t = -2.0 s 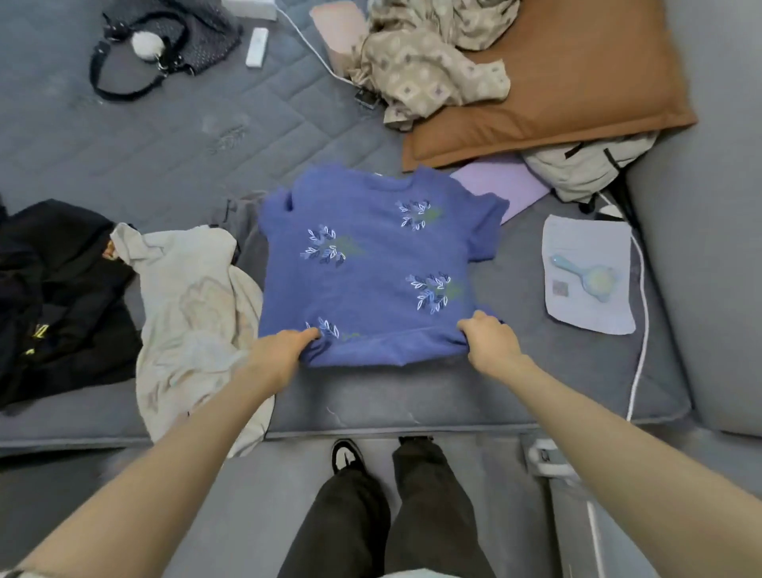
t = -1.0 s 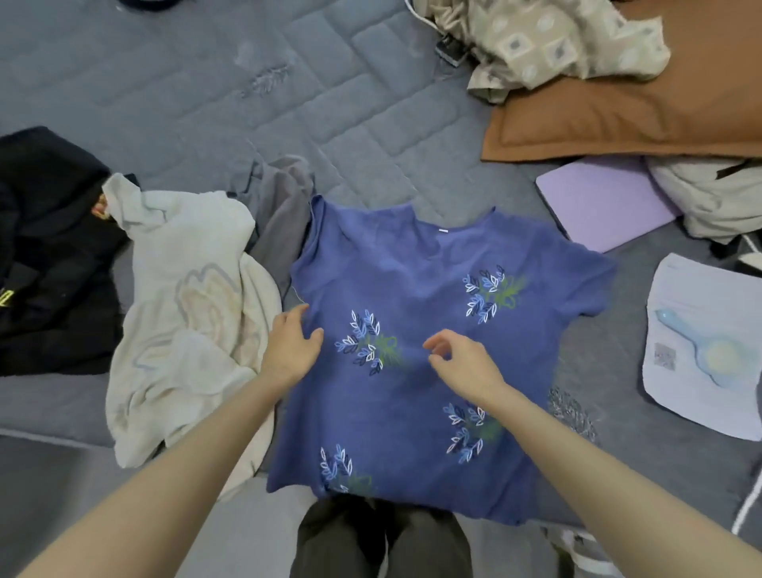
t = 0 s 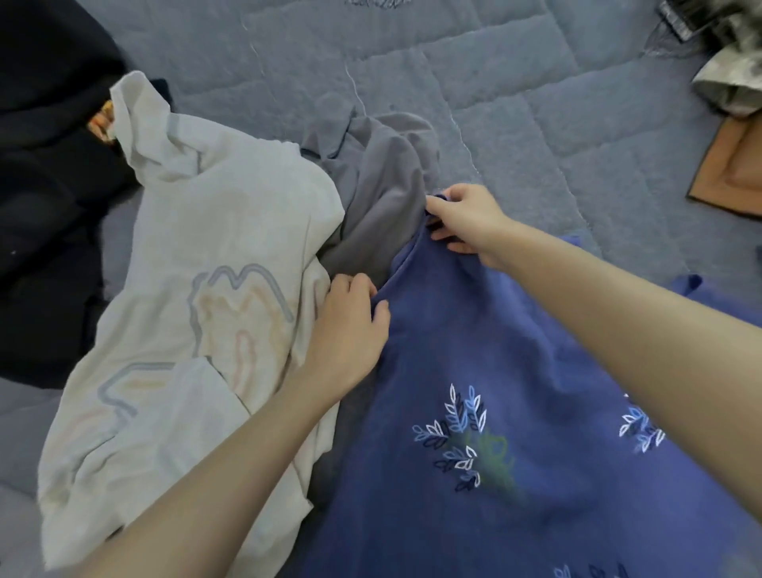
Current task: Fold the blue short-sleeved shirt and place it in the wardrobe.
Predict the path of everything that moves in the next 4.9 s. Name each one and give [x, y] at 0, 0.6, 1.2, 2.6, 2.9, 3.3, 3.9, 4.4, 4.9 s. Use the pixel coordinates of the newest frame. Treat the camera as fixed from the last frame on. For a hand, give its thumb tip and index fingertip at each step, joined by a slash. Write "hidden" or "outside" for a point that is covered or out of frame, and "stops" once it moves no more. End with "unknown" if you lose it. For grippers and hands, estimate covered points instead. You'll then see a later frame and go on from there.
blue short-sleeved shirt: [536, 435] [543, 500] [522, 428] [586, 476] [566, 464] [538, 438] [528, 516] [497, 531] [497, 530]
left hand: [381, 297]/[373, 303] [434, 389]/[437, 384] [691, 448]/[710, 434] [633, 353]/[661, 358] [517, 306]/[559, 264] [491, 271]/[527, 219] [442, 385]/[497, 356] outside/[393, 577] [453, 422]/[468, 382]
right hand: [423, 199]/[427, 209] [515, 255]/[513, 247] outside [717, 506]/[716, 514] [698, 383]/[705, 338] [653, 354]/[699, 298] [701, 484]/[706, 480] outside [646, 507]/[658, 471]

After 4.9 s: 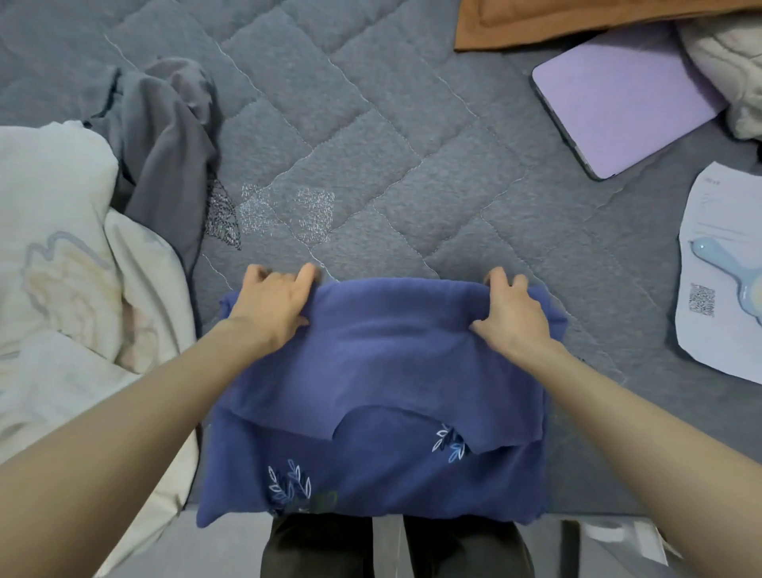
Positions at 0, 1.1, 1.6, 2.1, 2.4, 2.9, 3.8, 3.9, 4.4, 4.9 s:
blue short-sleeved shirt: [381, 387] [386, 315] [385, 340] [388, 349] [393, 346] [420, 352] [563, 310] [519, 334] [531, 311] [517, 286]
left hand: [307, 312]/[309, 275] [241, 344]/[315, 288] [326, 430]/[342, 340] [413, 284]/[399, 258] [455, 291]/[424, 293] [497, 269]/[491, 283] [487, 320]/[454, 334] [439, 357]/[409, 373] [479, 270]/[497, 250] [505, 236]/[464, 213]
right hand: [486, 321]/[491, 290] [532, 352]/[521, 331] [496, 421]/[517, 413] [435, 399]/[432, 414] [449, 389]/[443, 400] [541, 393]/[539, 386] [616, 439]/[608, 434] [562, 468]/[562, 476] [609, 367]/[613, 356] [567, 305]/[580, 316]

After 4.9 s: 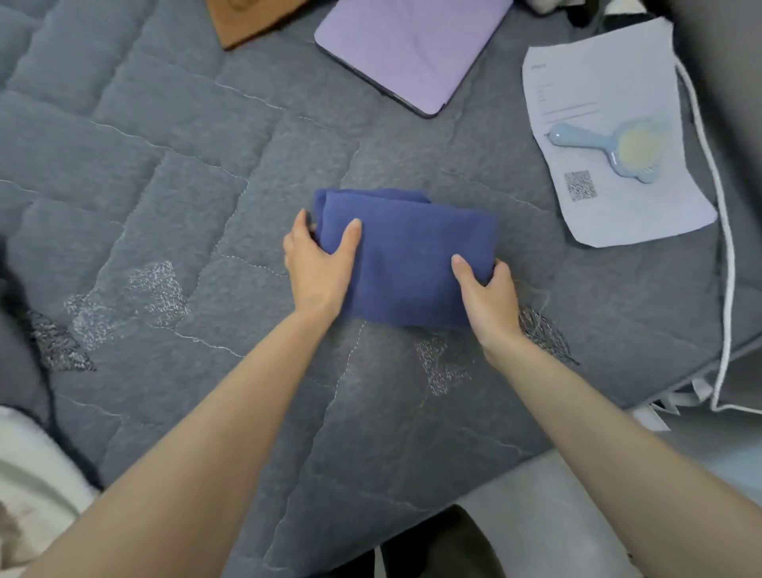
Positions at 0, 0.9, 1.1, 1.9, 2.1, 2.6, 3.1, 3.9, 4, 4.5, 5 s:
blue short-sleeved shirt: [405, 259] outside outside hidden hidden hidden hidden hidden hidden hidden hidden
left hand: [358, 221]/[315, 213] [56, 501]/[117, 498] outside unknown
right hand: [455, 257]/[478, 258] [278, 376]/[290, 381] [122, 549]/[147, 547] unknown

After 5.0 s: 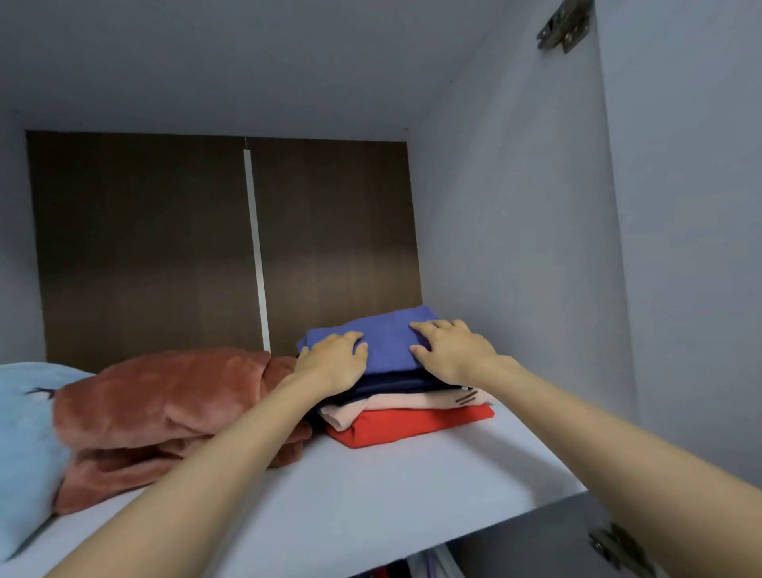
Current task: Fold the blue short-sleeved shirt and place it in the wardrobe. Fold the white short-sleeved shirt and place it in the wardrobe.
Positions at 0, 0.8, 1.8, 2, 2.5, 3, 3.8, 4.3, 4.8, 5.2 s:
blue short-sleeved shirt: [381, 342] [481, 465] hidden hidden hidden hidden hidden hidden hidden hidden
left hand: [363, 341]/[359, 329] outside unknown
right hand: [413, 344]/[414, 319] outside unknown

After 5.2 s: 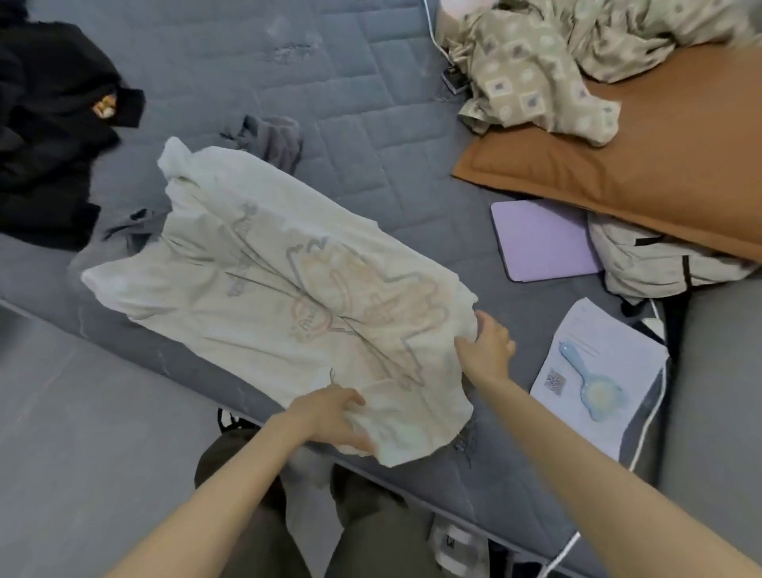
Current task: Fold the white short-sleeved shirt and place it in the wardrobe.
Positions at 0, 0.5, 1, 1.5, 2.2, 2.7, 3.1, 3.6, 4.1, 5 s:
white printed short-sleeved shirt: [304, 298] [293, 295] [284, 289] [227, 308] [268, 319] [271, 342] [273, 347] [282, 345] [287, 321] [296, 328]
left hand: [375, 441]/[363, 401] [154, 333]/[142, 320] [128, 286]/[117, 292] [38, 362]/[7, 364] [238, 440]/[253, 401] [292, 492]/[290, 490] [286, 516]/[301, 507] [295, 474]/[320, 478] [344, 404]/[345, 372] [330, 372]/[333, 365]
right hand: [460, 337]/[473, 314] [268, 345]/[262, 336] [236, 365]/[238, 339] [195, 424]/[194, 419] [326, 485]/[357, 444] [354, 525]/[360, 530] [370, 574]/[367, 539] [387, 535]/[381, 515] [399, 447]/[432, 446] [425, 431]/[429, 433]

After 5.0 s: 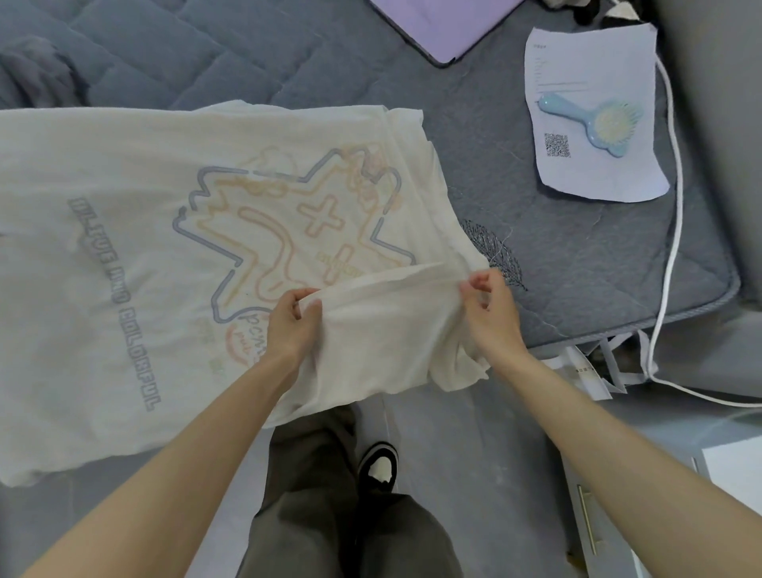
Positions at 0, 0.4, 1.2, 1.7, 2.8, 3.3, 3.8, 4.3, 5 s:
white printed short-sleeved shirt: [232, 274] [236, 282] [219, 275] [243, 247] [190, 289] [184, 271] [198, 159] [199, 236] [256, 244]
left hand: [315, 298]/[313, 289] [343, 352]/[333, 365] [277, 230]/[262, 212] [283, 131]/[283, 106] [229, 195]/[208, 181] [237, 163]/[228, 172] outside [239, 178]/[256, 164] [392, 181]/[450, 142]
right hand: [459, 280]/[465, 280] [471, 321]/[479, 344] [403, 216]/[402, 194] [372, 137]/[371, 123] [318, 241]/[342, 220] [279, 177]/[298, 184] outside [399, 136]/[380, 137] [441, 303]/[496, 278]

